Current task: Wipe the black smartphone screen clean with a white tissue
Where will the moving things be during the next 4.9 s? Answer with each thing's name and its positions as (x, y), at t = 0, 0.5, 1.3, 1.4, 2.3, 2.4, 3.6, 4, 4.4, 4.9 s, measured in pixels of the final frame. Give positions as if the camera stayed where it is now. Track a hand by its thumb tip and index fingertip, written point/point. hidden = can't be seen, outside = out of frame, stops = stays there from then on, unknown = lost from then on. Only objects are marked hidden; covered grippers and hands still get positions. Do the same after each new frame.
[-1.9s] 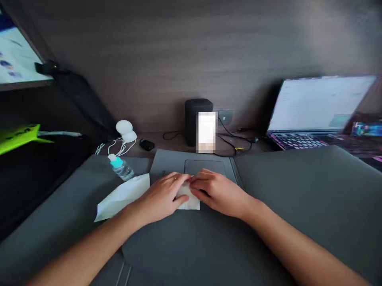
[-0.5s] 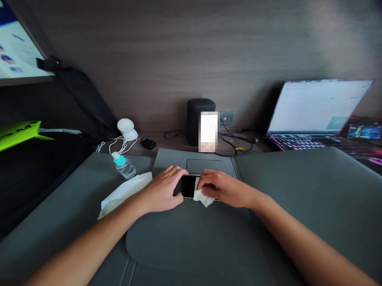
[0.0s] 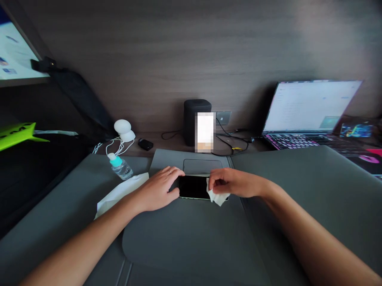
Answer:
small folded white tissue: (218, 194) (216, 193) (218, 206) (212, 205) (209, 197) (217, 203) (201, 188) (187, 191) (183, 196) (188, 197)
left hand: (175, 187)/(187, 179) (184, 196)/(187, 177) (185, 196)/(189, 176) (184, 195)/(189, 176) (184, 195)/(189, 175) (184, 196)/(189, 176) (185, 196)/(188, 173) (185, 196)/(187, 177) (192, 204)/(185, 173) (190, 195)/(188, 175)
right hand: (212, 189)/(211, 193) (213, 190)/(211, 193) (215, 202)/(212, 204) (212, 200)/(209, 203) (207, 194)/(206, 196) (210, 196)/(208, 198) (200, 186)/(196, 187) (188, 186)/(184, 189) (186, 195)/(181, 198) (186, 189)/(182, 191)

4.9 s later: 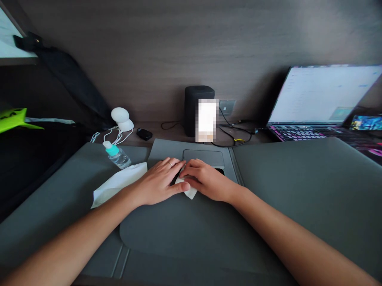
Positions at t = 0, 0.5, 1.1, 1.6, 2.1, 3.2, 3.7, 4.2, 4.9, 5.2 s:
small folded white tissue: (187, 188) (188, 196) (187, 191) (187, 188) (204, 189) (189, 184) (220, 187) (197, 189) (192, 184) (196, 193)
right hand: (185, 179)/(181, 182) (184, 187)/(186, 192) (185, 188)/(180, 191) (187, 185)/(182, 185) (200, 180)/(199, 184) (189, 179)/(180, 178) (219, 181)/(213, 188) (194, 183)/(186, 185) (188, 176)/(180, 177) (192, 187)/(185, 189)

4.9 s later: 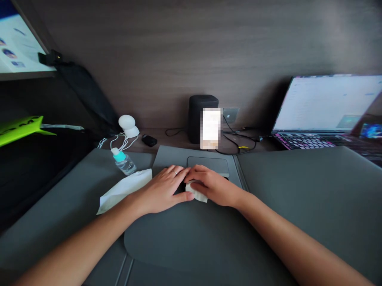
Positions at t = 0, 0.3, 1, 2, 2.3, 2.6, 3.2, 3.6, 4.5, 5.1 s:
small folded white tissue: (196, 192) (201, 202) (202, 191) (215, 194) (194, 193) (195, 198) (220, 191) (197, 193) (223, 204) (211, 187)
left hand: (195, 194)/(193, 176) (194, 193)/(193, 171) (193, 192)/(191, 168) (193, 193)/(192, 169) (191, 191)/(190, 166) (192, 191)/(192, 174) (193, 191)/(194, 174) (191, 191)/(191, 166) (194, 193)/(194, 173) (192, 196)/(191, 169)
right hand: (193, 184)/(184, 184) (196, 195)/(190, 197) (199, 181)/(191, 182) (209, 185)/(202, 188) (190, 188)/(181, 186) (194, 196)/(183, 200) (215, 184)/(207, 189) (194, 187)/(185, 183) (221, 200)/(218, 204) (211, 184)/(207, 188)

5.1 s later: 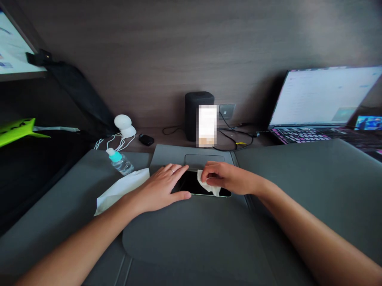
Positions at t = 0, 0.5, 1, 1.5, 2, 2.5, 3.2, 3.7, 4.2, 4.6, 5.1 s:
small folded white tissue: (209, 184) (189, 191) (224, 196) (213, 187) (186, 187) (218, 196) (194, 180) (193, 195) (233, 196) (238, 187) (257, 172)
right hand: (209, 180)/(205, 184) (188, 197)/(181, 193) (222, 195)/(221, 199) (218, 184)/(216, 187) (189, 187)/(179, 183) (217, 195)/(214, 200) (201, 179)/(193, 179) (197, 193)/(190, 198) (228, 192)/(224, 194) (227, 179)/(223, 182) (231, 160)/(232, 160)

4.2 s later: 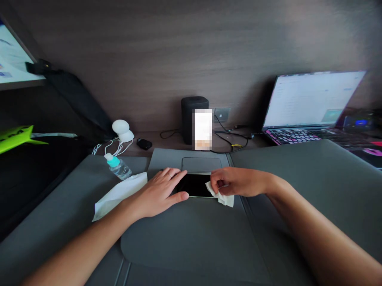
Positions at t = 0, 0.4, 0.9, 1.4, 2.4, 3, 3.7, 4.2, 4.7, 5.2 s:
small folded white tissue: (221, 195) (222, 186) (245, 173) (245, 165) stops
clear glass screen protector: (202, 164) (202, 164) (202, 164) (201, 164) (196, 165) (197, 180) (196, 183) stops
left hand: (189, 194)/(188, 172) (188, 193)/(189, 172) (188, 193)/(189, 171) (188, 194)/(189, 171) (173, 165)/(183, 170) (188, 189)/(190, 165) (184, 194)/(187, 165) stops
right hand: (222, 193)/(219, 195) (222, 181)/(218, 183) (225, 162)/(227, 161) (212, 167)/(208, 155) (210, 164)/(206, 165) (203, 192)/(192, 172) (204, 196)/(192, 178) (204, 196)/(191, 179) stops

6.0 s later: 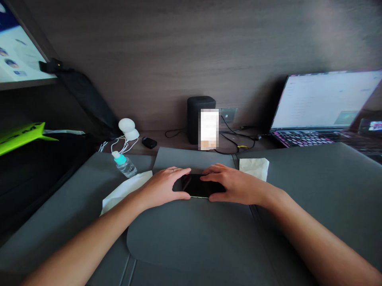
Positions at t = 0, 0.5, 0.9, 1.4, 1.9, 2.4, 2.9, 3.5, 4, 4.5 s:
small folded white tissue: (254, 168) (254, 168) (254, 168) (254, 168) (254, 168) (254, 168) (254, 168) (254, 176) (242, 174) (242, 178)
right hand: (211, 199)/(199, 181) (211, 198)/(199, 181) (211, 198)/(199, 180) (212, 198)/(198, 181) (212, 194)/(201, 178) (225, 196)/(212, 176) (226, 194)/(216, 175) (254, 171)/(253, 167) (244, 162)/(246, 153) (246, 170)/(244, 168)

